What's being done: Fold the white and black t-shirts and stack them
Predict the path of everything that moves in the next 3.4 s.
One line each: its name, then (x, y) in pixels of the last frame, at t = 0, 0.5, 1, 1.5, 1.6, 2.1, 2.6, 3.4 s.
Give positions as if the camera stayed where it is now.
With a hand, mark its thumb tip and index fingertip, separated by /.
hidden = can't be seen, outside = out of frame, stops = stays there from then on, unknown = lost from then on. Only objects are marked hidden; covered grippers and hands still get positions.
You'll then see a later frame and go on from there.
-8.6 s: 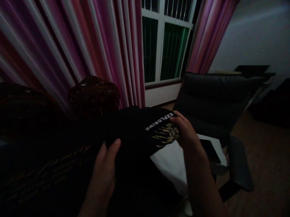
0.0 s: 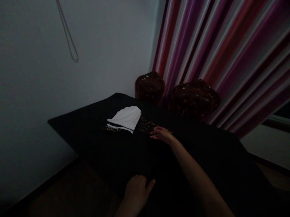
black WE11DONE t-shirt: (161, 172) (154, 165) (159, 162) (175, 165) (177, 168) (174, 173) (184, 172) outside
left hand: (151, 179)/(145, 188) (153, 137)/(147, 132) (152, 135)/(150, 132) (180, 146)/(178, 142) (179, 158)/(181, 150) (154, 207)/(161, 191) (168, 162)/(165, 155) (251, 214)/(227, 190)
right hand: (154, 128)/(155, 129) (166, 149)/(171, 141) (162, 149)/(170, 136) (155, 186)/(159, 163) (163, 200)/(161, 181) (188, 216)/(179, 205) (206, 188)/(205, 184) outside

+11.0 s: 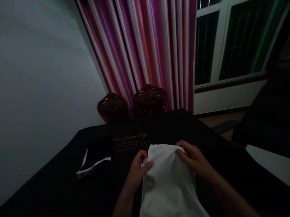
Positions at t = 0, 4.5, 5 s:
white t-shirt with small red logo: (169, 181) hidden (148, 158)

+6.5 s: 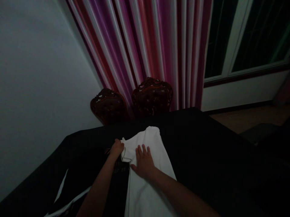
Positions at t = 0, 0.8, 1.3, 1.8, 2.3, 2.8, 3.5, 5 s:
white t-shirt with small red logo: (149, 172) outside outside outside (169, 206) hidden hidden hidden
left hand: (125, 142)/(122, 142) outside unknown
right hand: (130, 166)/(137, 150) outside unknown

